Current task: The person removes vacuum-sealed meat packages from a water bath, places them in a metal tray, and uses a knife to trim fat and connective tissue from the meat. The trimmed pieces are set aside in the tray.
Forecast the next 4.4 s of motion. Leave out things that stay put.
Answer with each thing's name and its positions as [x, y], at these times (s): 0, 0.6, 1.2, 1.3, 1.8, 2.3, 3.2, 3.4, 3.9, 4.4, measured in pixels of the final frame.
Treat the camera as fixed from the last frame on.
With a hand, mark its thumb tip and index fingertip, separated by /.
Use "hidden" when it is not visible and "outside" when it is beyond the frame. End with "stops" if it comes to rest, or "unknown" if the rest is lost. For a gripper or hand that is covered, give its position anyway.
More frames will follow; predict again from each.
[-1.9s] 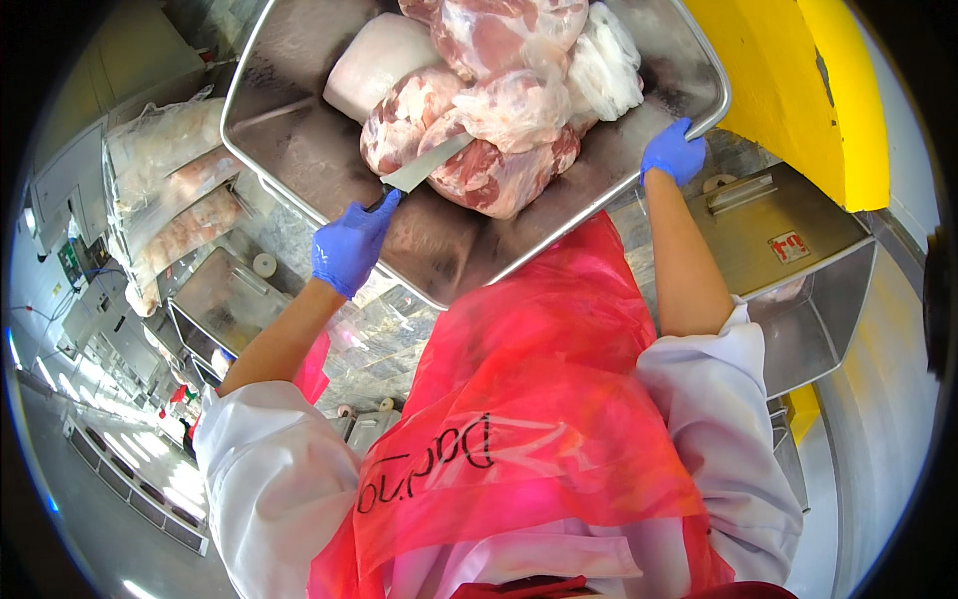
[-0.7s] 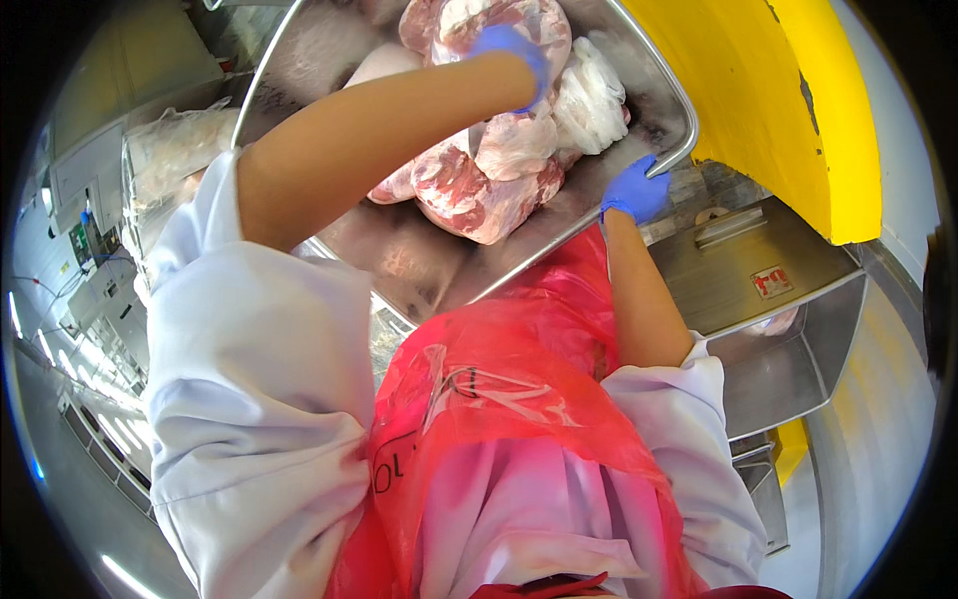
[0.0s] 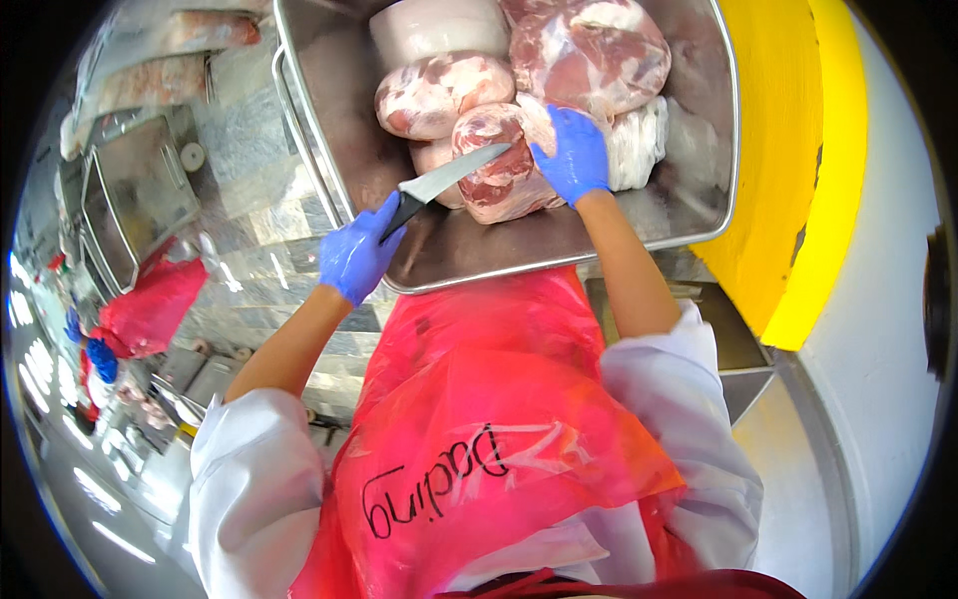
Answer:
black-handled knife: [434, 183] [421, 209] [461, 144] [460, 143] [446, 173] [444, 171] [534, 186] [515, 165] [486, 166] [460, 169]
large cut of raw pork: [590, 60] [587, 66] [603, 93] [595, 86] [602, 98] [597, 120] [583, 139] [583, 148] [582, 150] [597, 153]
clear plastic meat bag: [545, 123] [566, 126] [571, 145] [565, 138] [564, 149] [595, 181] [564, 157] [561, 173] [576, 185] [593, 188]
left hand: [398, 231]/[395, 196] [399, 263]/[390, 230] [432, 174]/[436, 145] [429, 176]/[434, 146] [422, 210]/[425, 175] [415, 205]/[424, 169] [509, 201]/[515, 177] [488, 193]/[489, 173] [430, 177]/[459, 144] [451, 172]/[462, 145]
right hand: [542, 140]/[561, 116] [548, 151]/[553, 148] [560, 163]/[572, 165] [561, 146]/[574, 146] [556, 138]/[565, 135] [612, 216]/[616, 215] [558, 172]/[566, 163] [554, 169]/[555, 166] [575, 168]/[577, 174] [593, 175]/[593, 168]

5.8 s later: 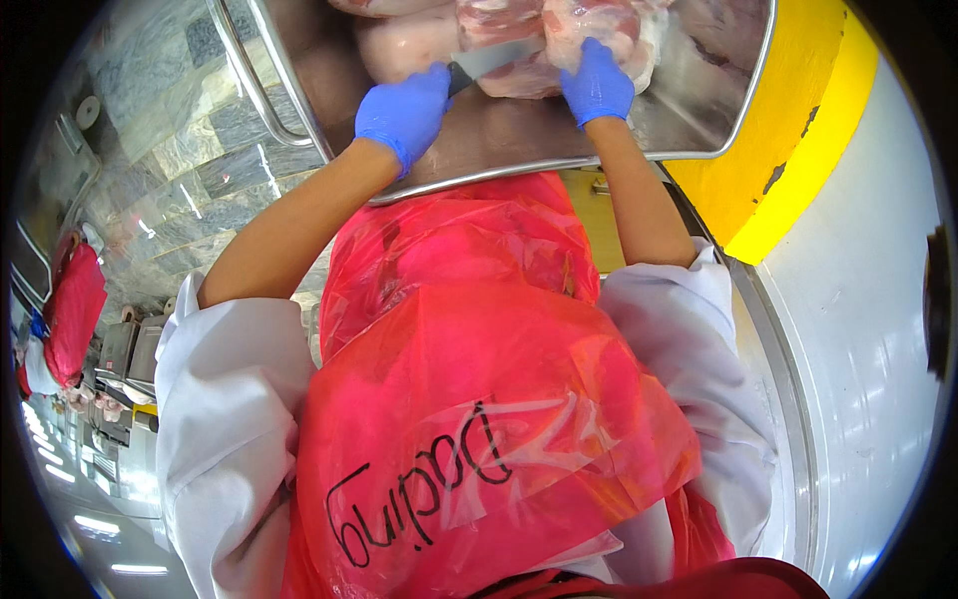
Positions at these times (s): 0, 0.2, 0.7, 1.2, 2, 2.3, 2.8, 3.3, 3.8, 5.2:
black-handled knife: [479, 63] [477, 64] [427, 96] [419, 97] [521, 46] [542, 55] [549, 55] [509, 49] [512, 45] [478, 28]
large cut of raw pork: [599, 22] [598, 21] outside outside [571, 35] [586, 49] [586, 49] [586, 49] [564, 32] [553, 43]
clear plastic meat bag: [591, 45] [592, 52] [582, 54] [568, 38] [588, 65] [589, 64] [589, 64] [589, 64] [562, 48] [551, 53]
left hand: [445, 99]/[436, 76] [448, 101]/[437, 80] [401, 147]/[387, 109] [379, 155]/[368, 111] [465, 72]/[489, 44] [504, 73]/[508, 58] [505, 80]/[518, 56] [459, 80]/[486, 53] [484, 72]/[463, 41] [444, 40]/[417, 18]
right hand: [563, 67]/[586, 51] [565, 78]/[572, 73] [567, 83]/[571, 83] [584, 22]/[575, 21] [612, 70]/[629, 61] [702, 133]/[732, 144] [689, 115]/[710, 130] [696, 120]/[722, 137] [571, 16]/[579, 1] [589, 14]/outside

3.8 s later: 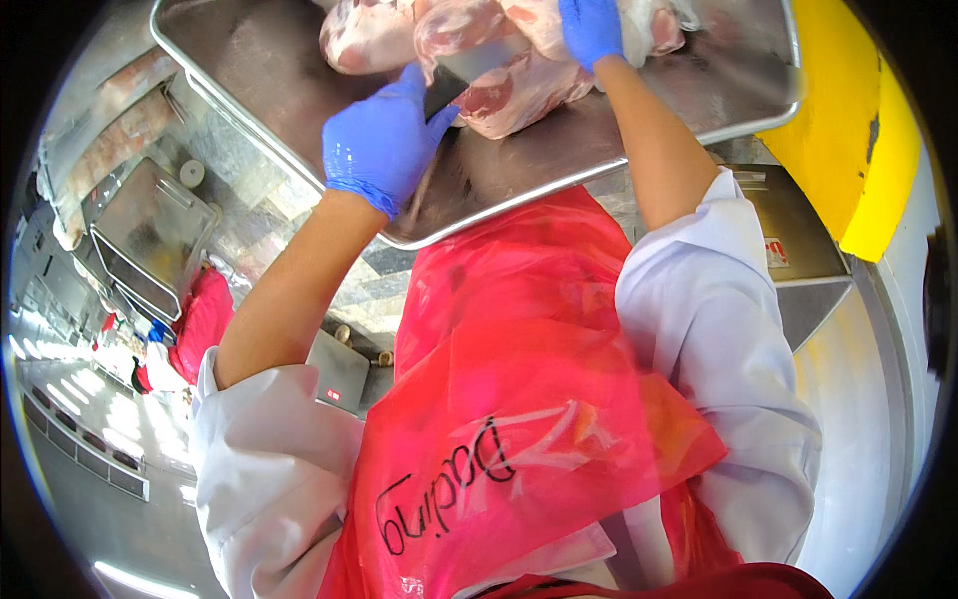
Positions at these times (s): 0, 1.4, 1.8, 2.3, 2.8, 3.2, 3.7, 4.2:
black-handled knife: [467, 67] [441, 61] [473, 111] [452, 119] [450, 118] [455, 115] [453, 125] [433, 155]
large cut of raw pork: [557, 21] [549, 38] [554, 45] [535, 51] [529, 59] [524, 31] [548, 39] hidden
clear plastic meat bag: [576, 37] [566, 48] [573, 53] [556, 58] [555, 62] [555, 43] [590, 60] [603, 58]
left hand: [446, 107]/[419, 84] [413, 86]/[382, 76] [462, 166]/[440, 167] [427, 175]/[418, 168] [427, 168]/[419, 162] [421, 167]/[417, 158] [449, 190]/[432, 176] [429, 210]/[411, 180]
right hand: outside outside outside outside outside outside [566, 55]/[562, 32] outside

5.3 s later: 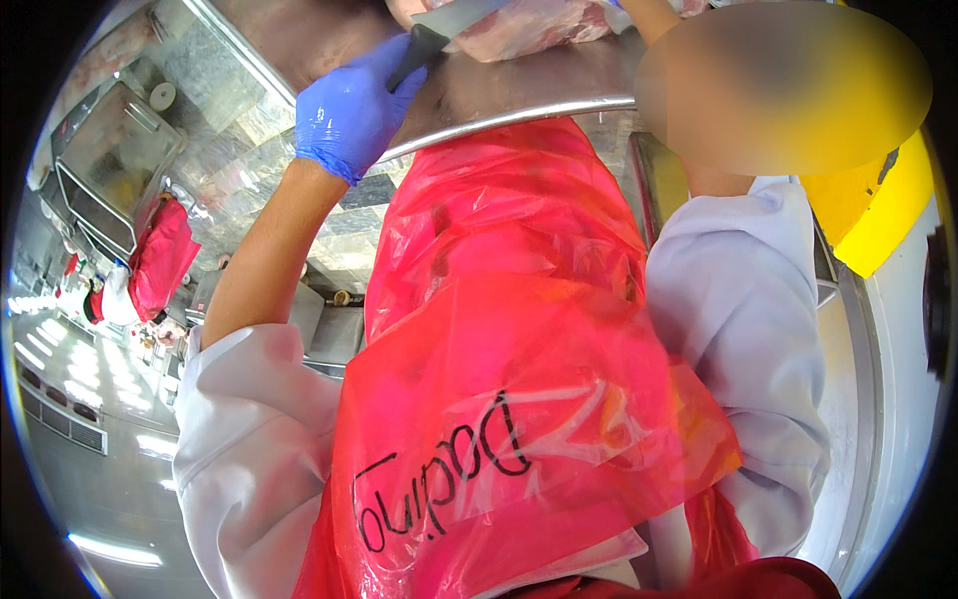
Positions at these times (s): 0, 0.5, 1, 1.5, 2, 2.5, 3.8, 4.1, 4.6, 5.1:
black-handled knife: [446, 22] [453, 24] [461, 26] [463, 27] [400, 22] outside hidden [375, 13] outside outside
clear plastic meat bag: [614, 15] [605, 4] outside outside outside outside outside outside outside outside
left hand: [420, 73]/[405, 38] [435, 72]/[418, 45] [425, 62]/[399, 60] [425, 62]/[400, 60] [383, 81]/[374, 36] [401, 47]/[397, 10] [359, 42]/[346, 20] [364, 19]/[344, 9] [398, 9]/outside [377, 4]/outside

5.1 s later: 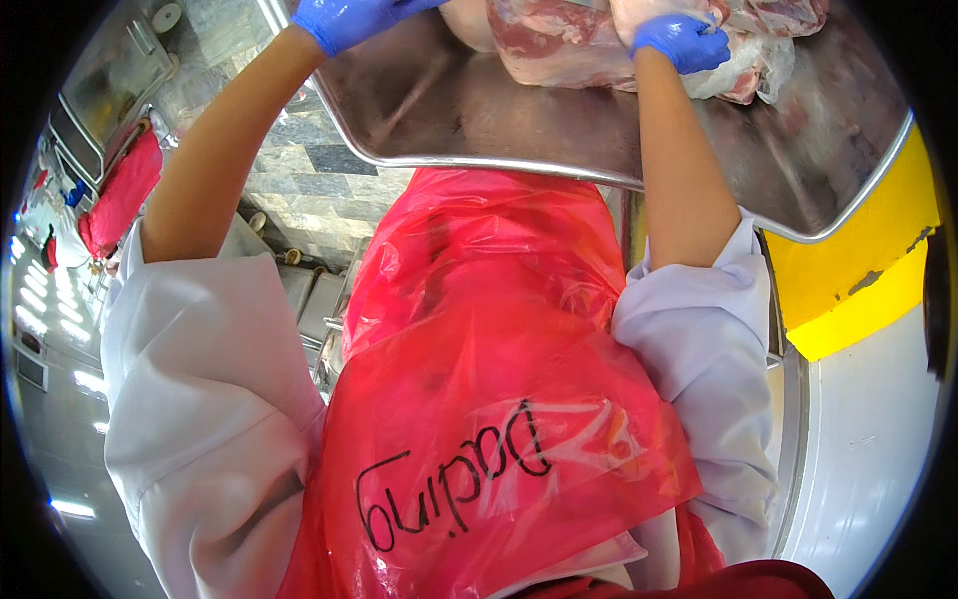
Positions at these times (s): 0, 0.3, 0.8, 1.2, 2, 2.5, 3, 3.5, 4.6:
black-handled knife: outside outside outside [505, 38] [521, 27] [516, 31] [508, 31] [441, 40] outside
large cut of raw pork: [659, 12] [663, 11] [671, 19] [670, 52] [665, 19] [649, 24] [650, 15] [641, 3] [643, 30]
clear plastic meat bag: [647, 24] [648, 24] [667, 35] [679, 85] [681, 61] [668, 58] [679, 64] [668, 73] [641, 74]
left hand: outside outside [462, 0]/outside [463, 81]/[465, 45] [459, 78]/[469, 31] [460, 84]/[465, 38] [452, 81]/[455, 38] [384, 99]/[383, 61] [371, 34]/outside
right hand: [709, 18]/[700, 28] [708, 12]/[703, 26] [717, 40]/[713, 40] [669, 114]/[677, 117] [669, 85]/[739, 54] [651, 70]/[667, 67] [644, 79]/[645, 74] [596, 83]/[596, 82] [568, 86]/[588, 72]

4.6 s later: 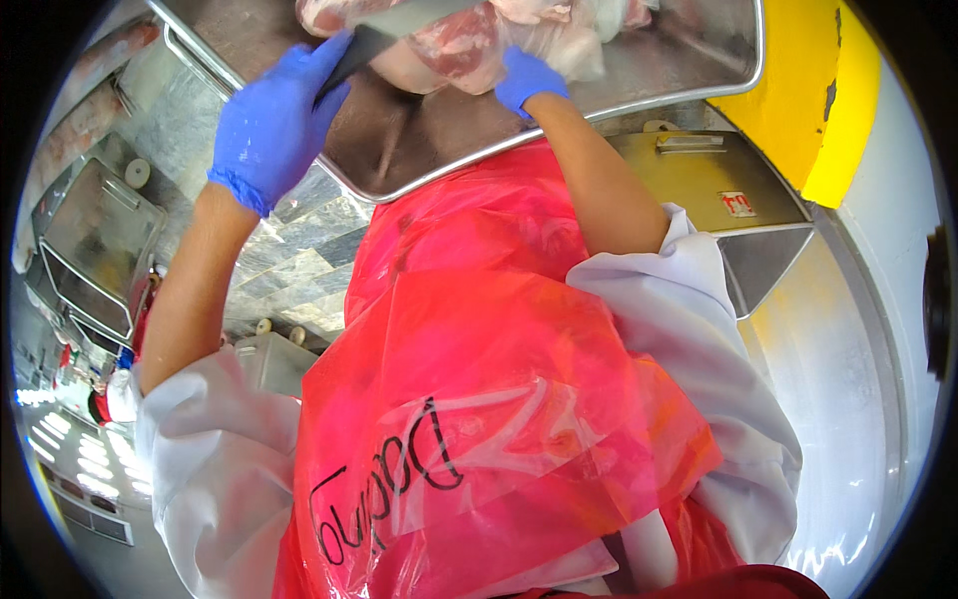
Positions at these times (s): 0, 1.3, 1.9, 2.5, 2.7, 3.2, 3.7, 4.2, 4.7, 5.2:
black-handled knife: [392, 24] hidden hidden outside outside outside outside outside outside outside
large cut of raw pork: [531, 7] [547, 16] [530, 7] outside outside hidden hidden hidden hidden hidden
clear plastic meat bag: [551, 42] [549, 70] [546, 82] [532, 79] [540, 77] [532, 76] [538, 78] stops
left hand: [341, 82]/[355, 30] outside outside outside outside outside outside outside outside outside
right hand: [504, 80]/[513, 63] [484, 84]/[491, 92] [489, 93]/[492, 107] [493, 99]/[495, 114] [498, 98]/[500, 115] [504, 90]/[504, 105] [507, 92]/[508, 106] [509, 97]/[505, 117] [523, 108]/[513, 136] [540, 123]/[520, 143]

